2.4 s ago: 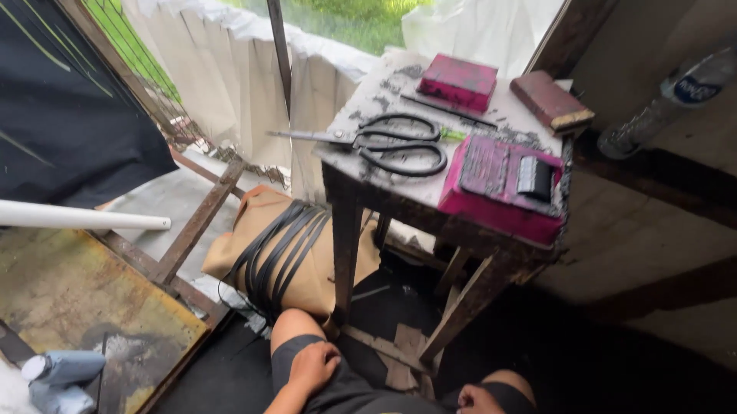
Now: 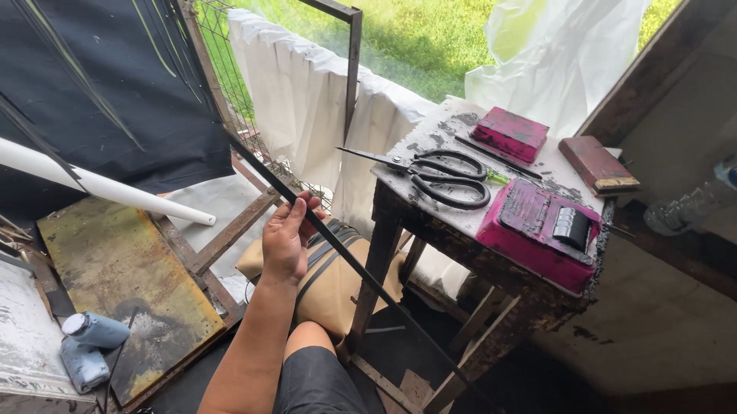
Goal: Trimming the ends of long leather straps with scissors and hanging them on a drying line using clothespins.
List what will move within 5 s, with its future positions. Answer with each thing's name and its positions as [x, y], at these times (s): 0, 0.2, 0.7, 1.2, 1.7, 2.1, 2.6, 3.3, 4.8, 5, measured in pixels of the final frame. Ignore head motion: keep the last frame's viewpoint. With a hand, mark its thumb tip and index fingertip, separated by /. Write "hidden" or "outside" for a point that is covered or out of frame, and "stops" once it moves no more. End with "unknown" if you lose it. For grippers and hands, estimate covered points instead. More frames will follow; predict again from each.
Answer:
long black leather strap: [371, 282] [372, 280] [357, 297] [434, 344] [313, 253] [356, 113] [447, 168] [503, 132] [495, 111] [494, 109]
left hand: [301, 201]/[307, 194] [297, 198]/[304, 190] [283, 207]/[291, 185] [428, 350]/[457, 326] [323, 263]/[330, 259] [351, 121]/[362, 110] [468, 162]/[481, 153] [494, 132]/[492, 128] [499, 114]/[501, 106] [494, 111]/[498, 104]

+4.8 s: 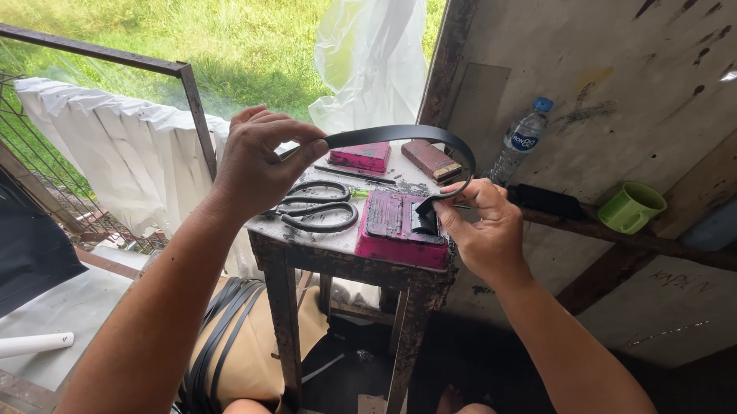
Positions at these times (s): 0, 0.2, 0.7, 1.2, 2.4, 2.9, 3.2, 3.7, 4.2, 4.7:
long black leather strap: [325, 141] [323, 140] [313, 140] [296, 134] [243, 145] [259, 173] [278, 182] [317, 194] [357, 204] [394, 211]
left hand: [327, 144]/[326, 137] [323, 142]/[324, 136] [313, 141]/[312, 136] [294, 131]/[293, 128] [240, 149]/[239, 141] [256, 179]/[257, 168] [277, 184]/[279, 175] [315, 196]/[310, 198] [358, 213]/[355, 208] [397, 219]/[397, 213]
right hand: [438, 205]/[446, 196] [440, 203]/[446, 195] [441, 203]/[441, 194] [434, 200]/[423, 192] [437, 215]/[423, 209] [465, 218]/[452, 217] [489, 224]/[475, 221] [526, 235]/[515, 228] [569, 244]/[556, 239] [607, 251]/[592, 244]

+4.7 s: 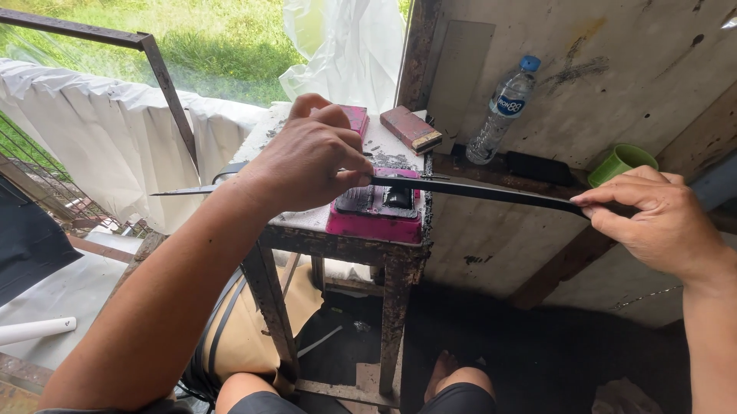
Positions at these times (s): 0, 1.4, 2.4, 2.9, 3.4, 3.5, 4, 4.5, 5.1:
long black leather strap: [373, 179] [425, 175] [307, 166] [355, 174] [404, 176] [411, 177] [433, 176] [401, 173] [335, 169]
left hand: [374, 188]/[374, 181] [424, 174]/[426, 167] [299, 164]/[302, 158] [353, 176]/[354, 170] [406, 179]/[400, 178] [410, 179]/[407, 177] [429, 175]/[427, 172] [377, 177]/[372, 171] [318, 168]/[319, 158]
right hand: [594, 212]/[579, 205] [484, 191]/[462, 182] [437, 177]/[419, 175] [488, 183]/[472, 178] [531, 189]/[518, 184] [533, 192]/[521, 183] [544, 189]/[509, 187] [492, 185]/[476, 176] [460, 182]/[443, 176]

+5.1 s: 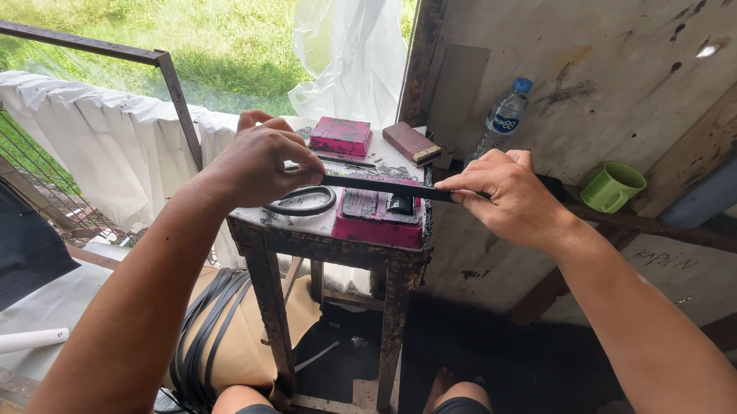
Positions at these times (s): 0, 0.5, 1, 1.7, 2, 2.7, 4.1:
long black leather strap: [340, 182] [382, 188] [421, 191] [452, 194] [443, 195] [393, 185] [498, 202]
left hand: [324, 180]/[324, 171] [371, 188]/[371, 186] [411, 189]/[411, 188] [440, 193]/[442, 188] [397, 190]/[395, 183] [308, 179]/[308, 168] [412, 187]/[414, 186]
right hand: [458, 196]/[441, 190] [504, 204]/[485, 198] [537, 212]/[525, 203] [526, 202]/[500, 202] [498, 204]/[480, 195] [444, 187]/[428, 183] [550, 210]/[530, 199]

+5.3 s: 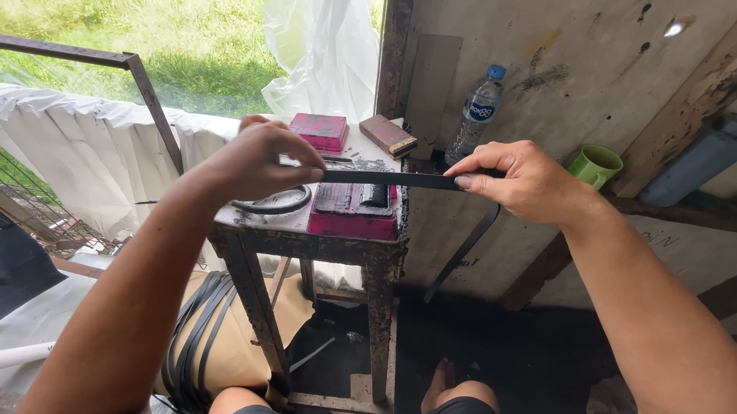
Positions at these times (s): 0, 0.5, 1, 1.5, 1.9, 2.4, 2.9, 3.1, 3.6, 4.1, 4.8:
long black leather strap: [449, 182] [412, 182] [428, 185] [486, 190] [514, 196] [535, 223] [506, 222] [495, 219] [463, 230] [448, 229] [519, 233]
left hand: [324, 181]/[321, 174] [283, 173]/[284, 164] [302, 180]/[303, 173] [364, 186]/[362, 183] [387, 182]/[388, 182] [412, 183]/[410, 180] [402, 186]/[400, 181] [348, 184]/[343, 181] [294, 171]/[297, 162] [284, 173]/[288, 166] [364, 185]/[362, 185]
right hand: [460, 180]/[447, 176] [423, 182]/[412, 176] [443, 184]/[431, 179] [501, 194]/[489, 188] [526, 197]/[515, 187] [536, 187]/[507, 196] [478, 198]/[465, 193] [470, 192]/[455, 185] [429, 188]/[412, 181] [417, 188]/[401, 183] [490, 197]/[477, 192]

